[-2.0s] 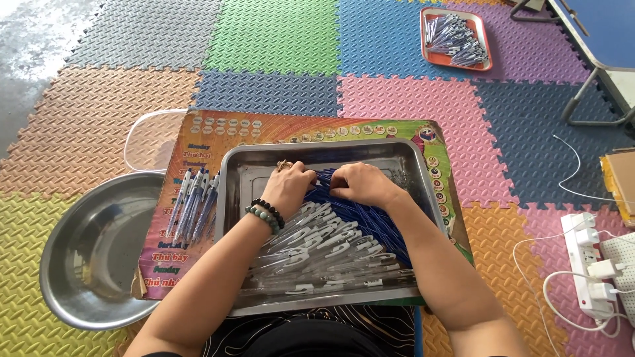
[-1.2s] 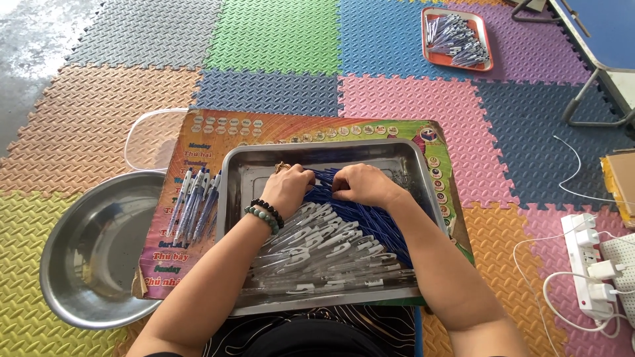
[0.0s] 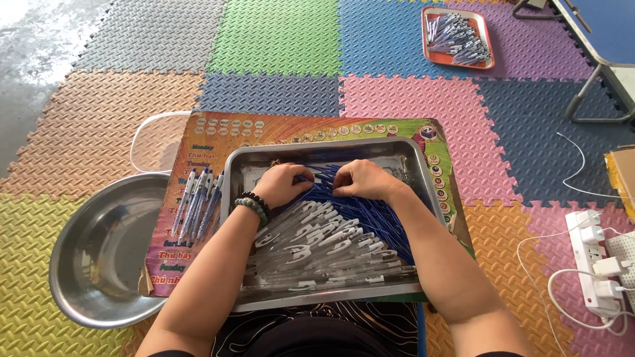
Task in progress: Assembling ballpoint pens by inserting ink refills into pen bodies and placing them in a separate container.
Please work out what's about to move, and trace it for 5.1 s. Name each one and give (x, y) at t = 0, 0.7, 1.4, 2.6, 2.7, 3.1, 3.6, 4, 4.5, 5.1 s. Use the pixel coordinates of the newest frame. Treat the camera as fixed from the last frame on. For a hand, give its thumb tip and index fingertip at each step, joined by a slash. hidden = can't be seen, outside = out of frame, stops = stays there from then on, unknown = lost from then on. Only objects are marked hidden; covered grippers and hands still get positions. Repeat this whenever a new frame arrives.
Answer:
right hand: (333, 197)/(336, 191) (332, 197)/(335, 191) (333, 196)/(334, 192) (332, 196)/(335, 192) (332, 196)/(334, 191) (331, 196)/(335, 192) (333, 197)/(335, 194) (341, 189)/(341, 187) (340, 189)/(340, 187) (341, 182)/(341, 179)

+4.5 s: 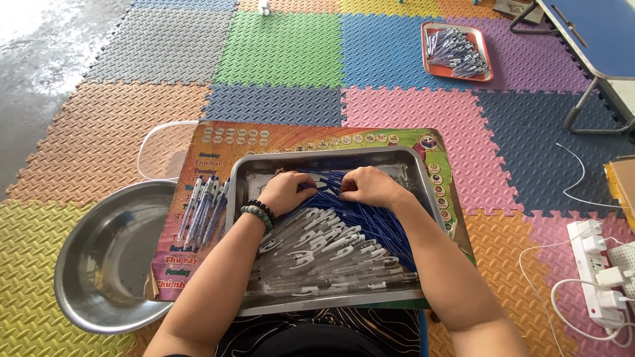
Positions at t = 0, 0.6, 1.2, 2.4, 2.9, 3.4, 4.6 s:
clear pen body with white clip: hidden hidden hidden (304, 222) (306, 217) (304, 195) (328, 191)
left hand: (314, 192)/(314, 187) (313, 187)/(314, 183) (311, 188)/(310, 185) outside/(36, 96) unknown
right hand: (343, 198)/(343, 196) (344, 191)/(344, 188) (323, 220)/(321, 212) (335, 219)/(335, 211) (331, 213)/(334, 212) (335, 190)/(335, 189) (343, 159)/(351, 159)

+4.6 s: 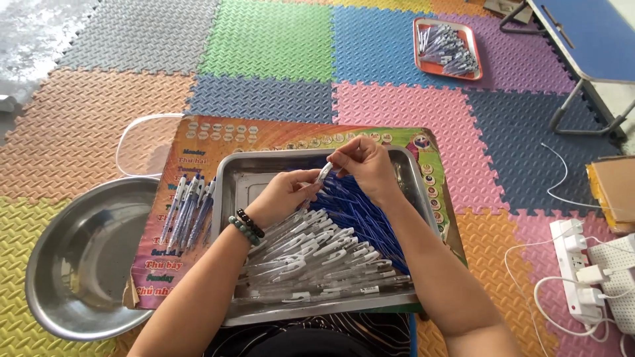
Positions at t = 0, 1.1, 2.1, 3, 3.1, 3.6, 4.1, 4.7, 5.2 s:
clear pen body with white clip: (316, 186) (307, 181) (302, 178) (308, 180) (308, 179) (308, 176) (297, 169) (306, 180) (309, 179)
blue ink refill: hidden hidden (337, 152) (344, 151) (342, 151) (316, 168) hidden hidden hidden
left hand: (315, 189)/(319, 172) (310, 181)/(312, 164) (306, 181)/(308, 165) (309, 183)/(315, 168) (310, 183)/(315, 168) (310, 180)/(313, 164) (299, 166)/(300, 146) (307, 184)/(314, 166) (308, 185)/(314, 167)
right hand: (332, 154)/(340, 154) (335, 157)/(336, 155) (350, 144)/(356, 142) (365, 128)/(363, 122) (362, 130)/(360, 123) (325, 157)/(331, 156) (334, 196)/(335, 192) (334, 156)/(336, 144) (337, 147)/(344, 139)

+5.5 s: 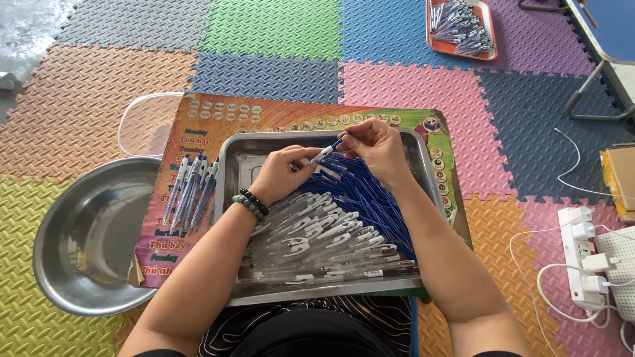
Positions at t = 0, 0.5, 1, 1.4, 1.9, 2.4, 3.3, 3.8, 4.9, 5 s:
clear pen body with white clip: (312, 163) (309, 159) (309, 156) (308, 157) (307, 157) (264, 132) hidden hidden hidden hidden
small blue pen plunger: (337, 143) (336, 143) (336, 146) (336, 147) (336, 148) (285, 109) hidden hidden hidden hidden
left hand: (312, 168)/(320, 151) (311, 163)/(320, 147) (310, 164)/(314, 146) (311, 164)/(314, 148) (311, 163)/(315, 148) (269, 135)/(271, 122) (225, 153)/(223, 142) (295, 197)/(293, 189) (271, 213)/(272, 209) (275, 206)/(274, 202)
right hand: (343, 136)/(350, 130) (341, 139)/(342, 138) (338, 146)/(337, 145) (336, 146)/(336, 148) (340, 144)/(339, 145) (385, 155)/(383, 157) (383, 155)/(383, 154) (382, 157)/(383, 155) (361, 155)/(357, 149) (359, 152)/(356, 146)

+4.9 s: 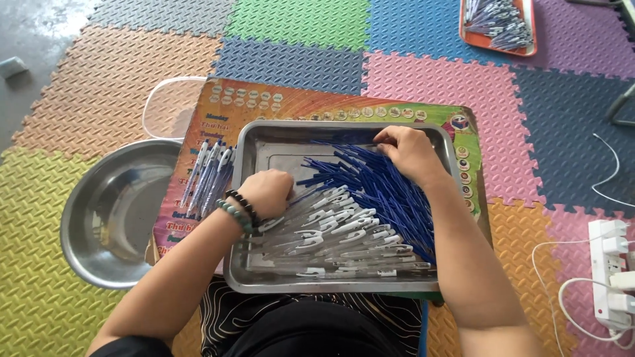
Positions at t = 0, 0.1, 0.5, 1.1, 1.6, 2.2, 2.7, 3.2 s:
clear pen body with white clip: hidden hidden (314, 131) (313, 136) (317, 136) (348, 154) (319, 151) (324, 156)
blue ink refill: (345, 143) (347, 139) (340, 129) (339, 138) (325, 135) hidden hidden hidden
left hand: (285, 204)/(287, 199) (289, 196)/(289, 192) (313, 130)/(303, 119) (309, 130)/(303, 129) (314, 130)/(307, 132) (340, 169)/(343, 152) (320, 148)/(324, 132) (324, 157)/(332, 139)
right hand: (380, 150)/(376, 144) (378, 147)/(375, 140) (370, 125)/(377, 124) (360, 130)/(365, 130) (358, 130)/(363, 130) (367, 128)/(375, 126) (358, 202)/(351, 185) (380, 132)/(386, 114)

